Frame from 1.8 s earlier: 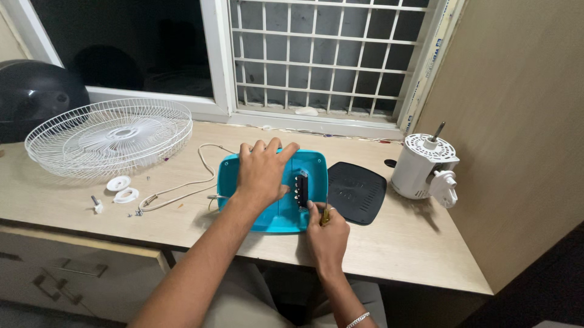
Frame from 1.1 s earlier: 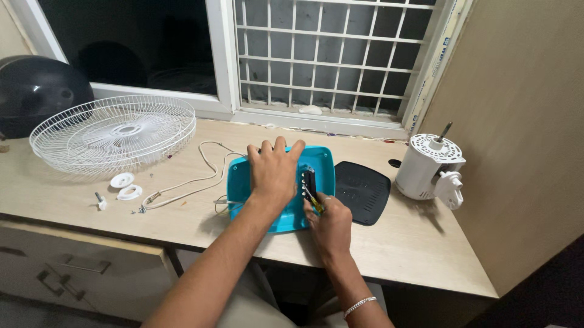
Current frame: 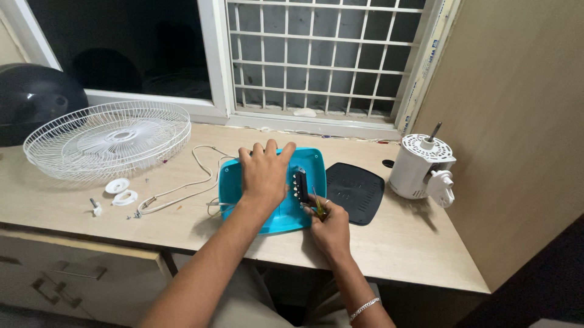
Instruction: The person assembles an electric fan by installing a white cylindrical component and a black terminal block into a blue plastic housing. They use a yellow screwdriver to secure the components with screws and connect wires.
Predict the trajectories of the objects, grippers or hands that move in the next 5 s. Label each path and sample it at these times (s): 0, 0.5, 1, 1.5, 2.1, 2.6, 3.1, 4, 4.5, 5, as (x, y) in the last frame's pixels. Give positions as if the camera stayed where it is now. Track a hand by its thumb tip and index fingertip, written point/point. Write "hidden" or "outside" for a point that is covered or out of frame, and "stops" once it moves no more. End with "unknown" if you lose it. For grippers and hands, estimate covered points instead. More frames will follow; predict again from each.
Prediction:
black terminal block: (300, 186) (302, 177) (300, 185) (300, 185) (300, 188) (300, 188) (299, 187) (298, 186) (308, 198) (311, 196)
yellow screwdriver: (319, 207) (321, 203) (320, 205) (320, 207) (322, 208) (320, 210) (315, 211) (299, 203) (323, 215) (327, 210)
left hand: (283, 187)/(290, 148) (299, 200)/(305, 182) (300, 215)/(295, 198) (298, 213)/(295, 202) (298, 209)/(297, 204) (297, 207)/(295, 206) (295, 208)/(296, 206) (287, 210)/(289, 201) (297, 207)/(296, 203) (311, 210)/(300, 198)
right hand: (310, 211)/(310, 194) (313, 207)/(310, 194) (311, 201)/(311, 194) (309, 199)/(310, 204) (307, 203)/(305, 206) (306, 205)/(304, 208) (305, 206)/(305, 207) (290, 195)/(305, 187) (315, 209)/(312, 191) (322, 204)/(312, 186)

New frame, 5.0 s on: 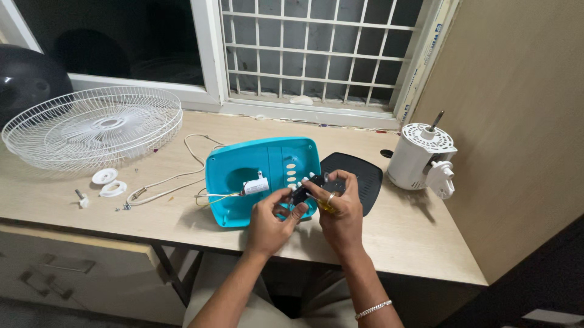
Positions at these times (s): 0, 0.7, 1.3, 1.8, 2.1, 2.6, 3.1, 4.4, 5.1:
black terminal block: (306, 190) (295, 180) stops
yellow screwdriver: (323, 204) (308, 191) (311, 187) (312, 185) (313, 182) (311, 184) (321, 183) (261, 229) (260, 229)
left hand: (305, 203)/(294, 191) (298, 205)/(298, 197) (296, 205)/(293, 197) (296, 200)/(294, 197) (296, 202)/(295, 198) (296, 200)/(294, 204) (295, 200)/(293, 206) (111, 215)/(109, 203) (123, 209)/(122, 207)
right hand: (317, 197)/(307, 178) (294, 190)/(308, 164) (297, 183)/(304, 172) (300, 182)/(303, 173) (300, 180)/(303, 171) (299, 180)/(302, 169) (309, 170)/(313, 163) (248, 235)/(249, 235) (249, 234)/(250, 237)

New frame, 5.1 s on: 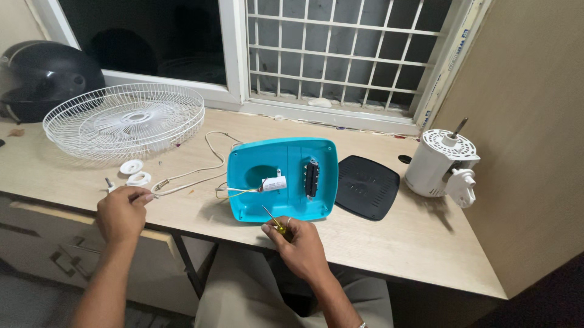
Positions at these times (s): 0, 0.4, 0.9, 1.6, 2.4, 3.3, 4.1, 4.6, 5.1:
yellow screwdriver: (277, 224) (278, 224) (324, 217) (342, 214) (336, 183) (317, 165) stops
small metal screw: (151, 194) (211, 200) (303, 209) (323, 210) hidden hidden hidden hidden hidden
left hand: (149, 197)/(148, 195) (143, 189)/(143, 188) (295, 207)/(296, 199) (322, 208)/(324, 193) (313, 184)/(297, 143) (307, 182)/(297, 143) stops
right hand: (266, 229)/(267, 231) (266, 230)/(267, 231) (308, 213)/(302, 209) (333, 212)/(330, 215) (320, 175)/(325, 171) (313, 164)/(317, 160) (314, 172)/(319, 160) stops

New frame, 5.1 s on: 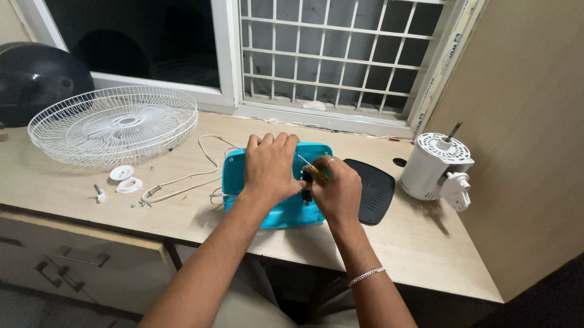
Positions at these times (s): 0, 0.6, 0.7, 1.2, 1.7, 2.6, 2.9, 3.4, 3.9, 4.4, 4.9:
yellow screwdriver: (314, 169) (312, 169) (312, 168) (313, 173) (312, 173) (340, 201) (335, 193) (333, 190) (332, 189) (329, 184) (336, 183)
right hand: (312, 172)/(315, 163) (308, 168)/(314, 167) (305, 168)/(315, 167) (311, 175)/(313, 163) (308, 168)/(314, 165) (333, 203)/(337, 192) (329, 189)/(329, 179) (326, 184)/(326, 177) (323, 183)/(326, 179) (316, 180)/(326, 174) (319, 175)/(329, 170)

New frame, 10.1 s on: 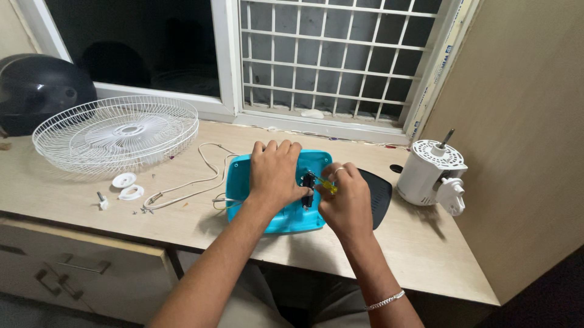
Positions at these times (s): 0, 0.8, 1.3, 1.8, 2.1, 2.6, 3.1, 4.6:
yellow screwdriver: (327, 185) (329, 183) (329, 183) (336, 184) (329, 202) (319, 225) (282, 232) (328, 230)
left hand: (309, 194)/(293, 155) (308, 193)/(295, 156) (308, 195)/(294, 156) (309, 194)/(295, 155) (309, 196)/(294, 154) (248, 185)/(233, 170) (129, 222)/(130, 210) (305, 219)/(307, 225)
right hand: (318, 185)/(324, 177) (313, 179)/(324, 172) (318, 174)/(323, 174) (326, 176)/(326, 185) (335, 198)/(325, 201) (310, 214)/(307, 233) (273, 229)/(276, 245) (311, 229)/(309, 225)

